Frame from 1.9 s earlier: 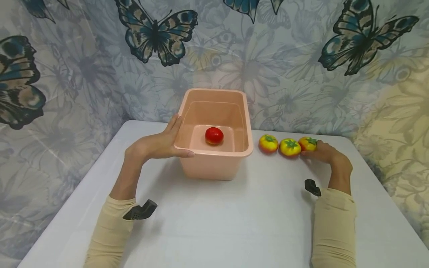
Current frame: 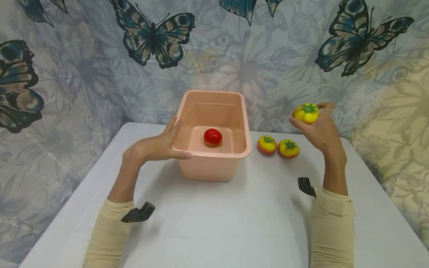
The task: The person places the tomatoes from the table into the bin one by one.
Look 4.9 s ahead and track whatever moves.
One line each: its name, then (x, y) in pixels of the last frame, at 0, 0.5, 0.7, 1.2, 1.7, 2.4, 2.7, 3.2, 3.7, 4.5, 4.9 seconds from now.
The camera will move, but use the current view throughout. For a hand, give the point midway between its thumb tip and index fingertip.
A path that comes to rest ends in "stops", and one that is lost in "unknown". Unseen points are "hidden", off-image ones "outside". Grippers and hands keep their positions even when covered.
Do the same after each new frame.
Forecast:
red and yellow tomato: (306, 115) (300, 112) (296, 114) (288, 113) (277, 107) (233, 125) (220, 146) stops
right hand: (312, 110) (308, 108) (304, 110) (295, 110) (280, 106) (241, 122) (252, 121) (268, 120) (282, 117) (294, 119) (296, 121)

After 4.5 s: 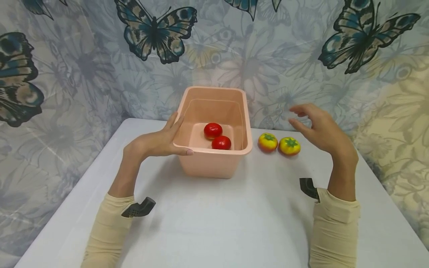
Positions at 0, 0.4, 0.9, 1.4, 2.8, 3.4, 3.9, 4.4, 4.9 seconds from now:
red and yellow tomato: (290, 147) (290, 147) (290, 147) (290, 147) (289, 144) (295, 133) (300, 115) (293, 110) (283, 110)
right hand: (297, 117) (299, 118) (300, 119) (302, 121) (296, 145) (305, 129) (306, 112) (298, 106) (291, 106)

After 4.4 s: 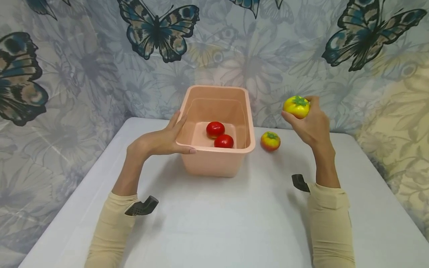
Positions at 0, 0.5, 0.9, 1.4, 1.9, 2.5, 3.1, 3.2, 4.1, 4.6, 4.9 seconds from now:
red and yellow tomato: (296, 108) (287, 108) (286, 104) (264, 106) (198, 142) stops
right hand: (302, 105) (294, 104) (291, 103) (271, 104) (255, 116) (275, 112) (286, 117) (285, 118) (281, 128) (279, 137) (278, 145)

